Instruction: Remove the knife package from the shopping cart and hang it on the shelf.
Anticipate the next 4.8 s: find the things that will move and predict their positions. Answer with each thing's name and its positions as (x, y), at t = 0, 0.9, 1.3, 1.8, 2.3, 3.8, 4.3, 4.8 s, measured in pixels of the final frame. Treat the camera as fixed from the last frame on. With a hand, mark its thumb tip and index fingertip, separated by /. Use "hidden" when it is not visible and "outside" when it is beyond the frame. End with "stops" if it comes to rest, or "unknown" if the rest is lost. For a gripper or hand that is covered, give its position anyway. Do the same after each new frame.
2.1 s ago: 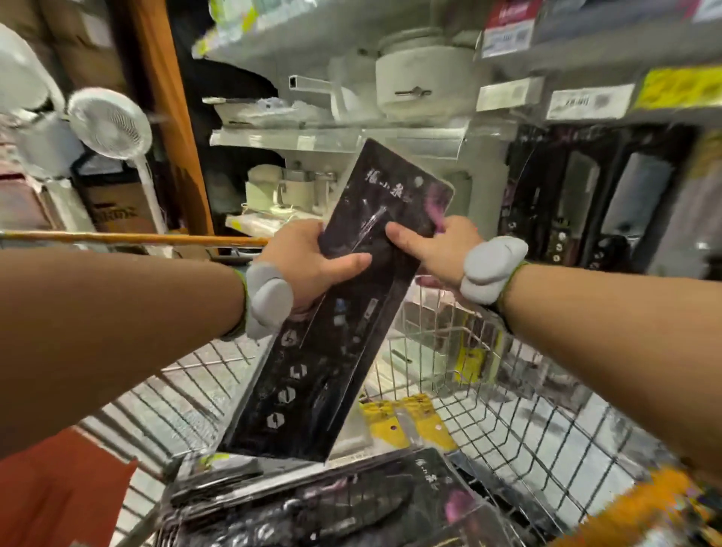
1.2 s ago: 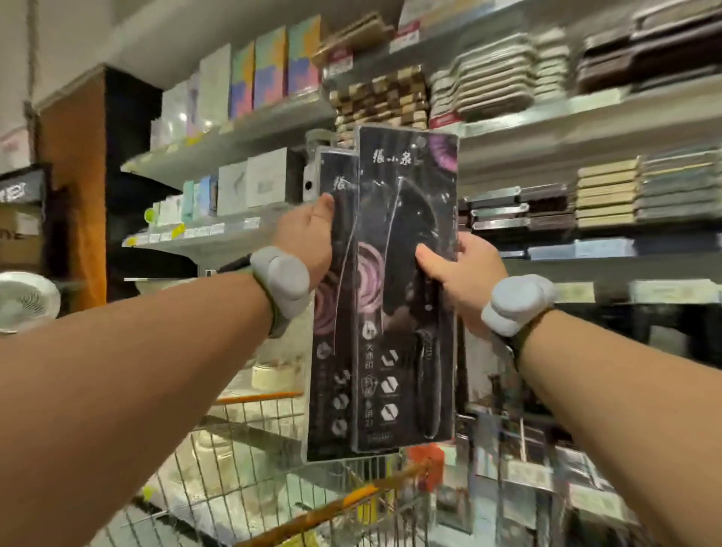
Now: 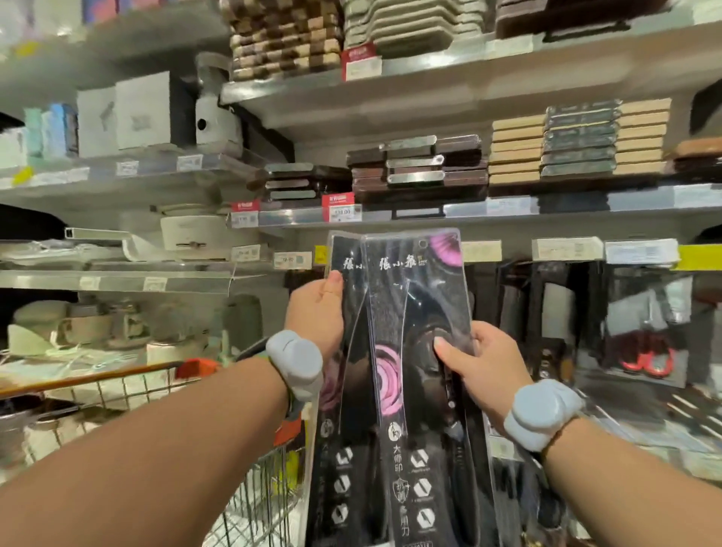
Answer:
black knife package with pink onion print: (429, 400) (332, 363) (304, 354) (287, 339) (280, 335) hidden hidden hidden
black knife package with pink onion print: (344, 400) (279, 370) (250, 358) (237, 355) (235, 362) (261, 335) (268, 342) (273, 331)
left hand: (333, 269)/(326, 307) (272, 297)/(272, 314) (243, 296)/(241, 286) (230, 303)/(235, 261) (233, 299)/(235, 255) (243, 293)/(238, 255) (261, 317)/(255, 287) (269, 337)/(258, 306)
right hand: (432, 341)/(441, 340) (329, 334)/(333, 328) (301, 321)/(304, 318) (282, 306)/(282, 303) (278, 299)/(281, 301) (269, 301)/(274, 299) (267, 311)/(277, 321) (271, 341)/(284, 338)

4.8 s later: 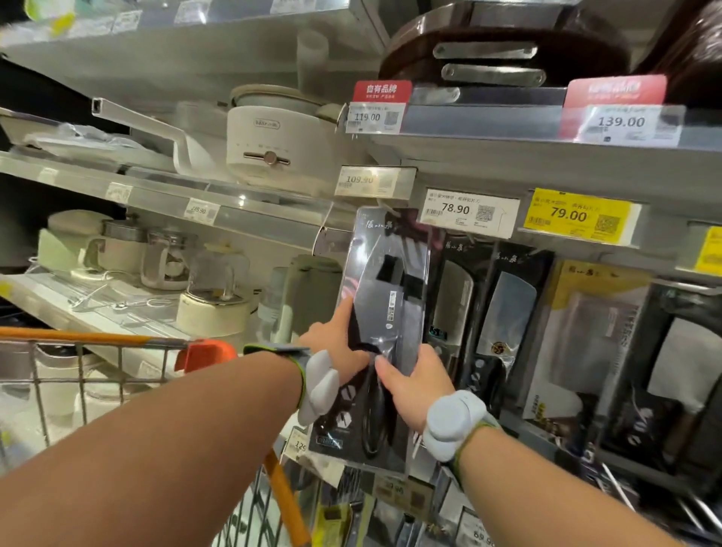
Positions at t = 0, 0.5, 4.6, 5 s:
black knife package with pink onion print: (378, 336) (394, 324) hidden hidden
left hand: (371, 348)/(360, 285) (369, 369)/(370, 333) unknown
right hand: (374, 356)/(393, 352) (395, 323)/(430, 325) unknown

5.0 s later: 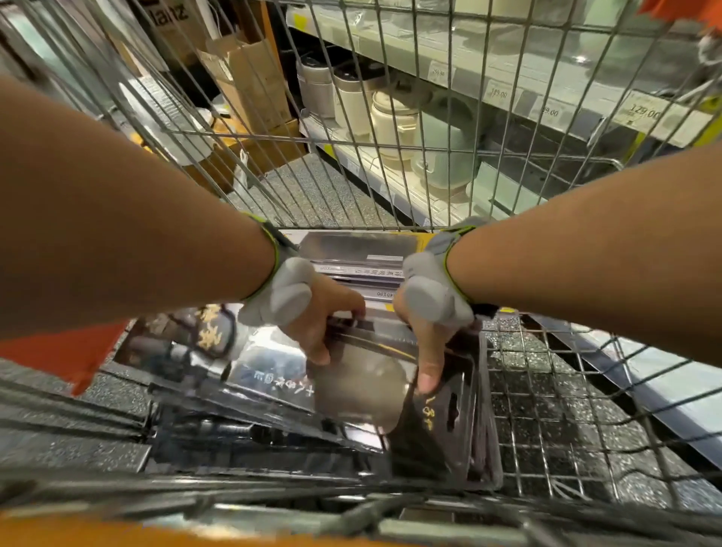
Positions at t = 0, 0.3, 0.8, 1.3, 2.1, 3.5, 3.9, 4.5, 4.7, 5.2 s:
black cleaver package with gold lettering: (310, 383) (318, 330) (338, 190) hidden hidden outside outside outside outside outside
black knife package with pink onion print: hidden hidden (244, 211) hidden hidden outside outside outside outside outside

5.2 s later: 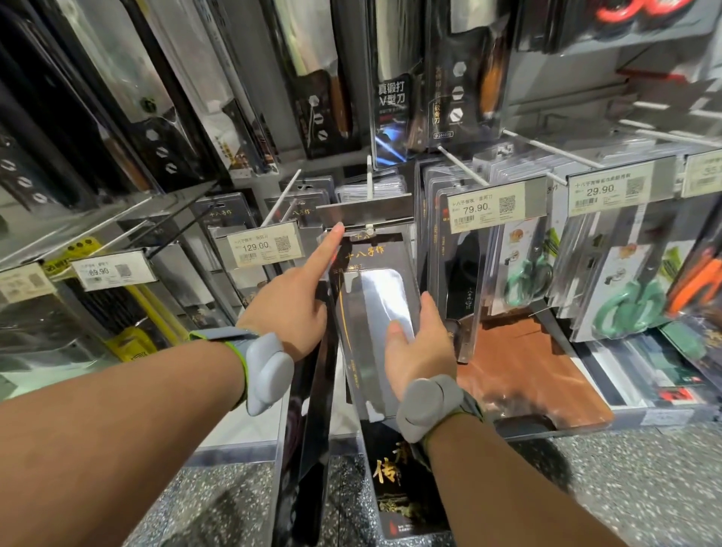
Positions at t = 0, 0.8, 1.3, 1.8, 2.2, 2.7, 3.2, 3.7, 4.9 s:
black cleaver package with gold lettering: (389, 372) (396, 390) (398, 392) (384, 382) (396, 348) (374, 356) (374, 356) (374, 356) hidden
black knife package with pink onion print: (307, 417) (320, 418) (303, 427) (318, 420) (318, 406) (331, 381) (205, 393) hidden outside
white 49.90 price tag holder: (364, 212) (362, 211) (366, 216) (366, 216) (370, 231) (365, 248) (365, 248) (365, 248) hidden
left hand: (315, 291)/(334, 211) (315, 278)/(345, 213) (311, 286)/(341, 215) (316, 284)/(344, 214) (315, 301)/(338, 235) (298, 303)/(326, 258) (17, 217)/(67, 164) unknown
right hand: (398, 319)/(430, 285) (402, 338)/(421, 327) (406, 338)/(422, 329) (399, 308)/(416, 303) (405, 287)/(426, 274) (372, 355)/(375, 328) (244, 437)/(303, 408) outside outside

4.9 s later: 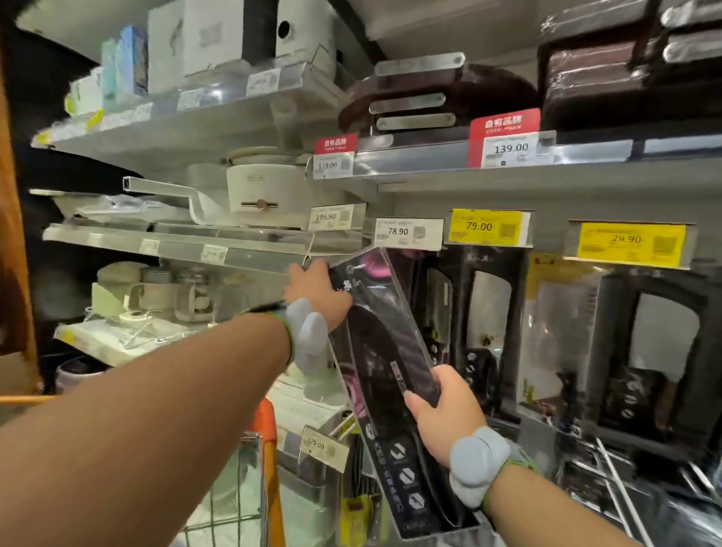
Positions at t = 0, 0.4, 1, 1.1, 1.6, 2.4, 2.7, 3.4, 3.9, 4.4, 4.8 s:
black knife package with pink onion print: (400, 395) (370, 359) (367, 355) (368, 352) (387, 333) (386, 319) (386, 319) hidden hidden hidden hidden
left hand: (341, 292)/(329, 268) (321, 271)/(310, 216) (348, 310)/(344, 264) (357, 325)/(353, 287) (378, 370)/(363, 336) (338, 339)/(338, 341) (189, 397)/(192, 392) outside outside outside outside
right hand: (406, 390)/(416, 386) (379, 353)/(391, 354) (373, 320)/(390, 328) (375, 314)/(389, 324) (391, 368)/(401, 386) (376, 381)/(392, 361) (176, 424)/(212, 388) outside outside outside outside

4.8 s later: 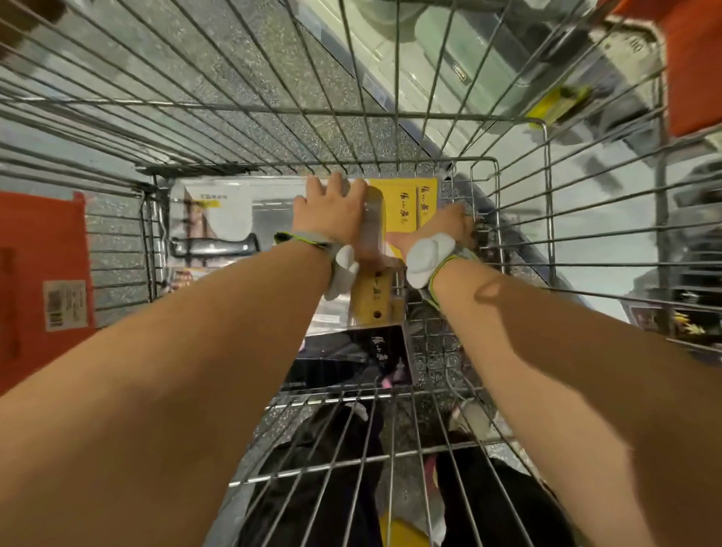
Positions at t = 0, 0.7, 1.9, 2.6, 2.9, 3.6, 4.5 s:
yellow and white cleaver package: (302, 220) (342, 226) hidden hidden hidden outside outside
left hand: (368, 235)/(356, 186) (419, 218)/(382, 184) unknown
right hand: (385, 230)/(455, 210) (443, 245)/(468, 234) unknown

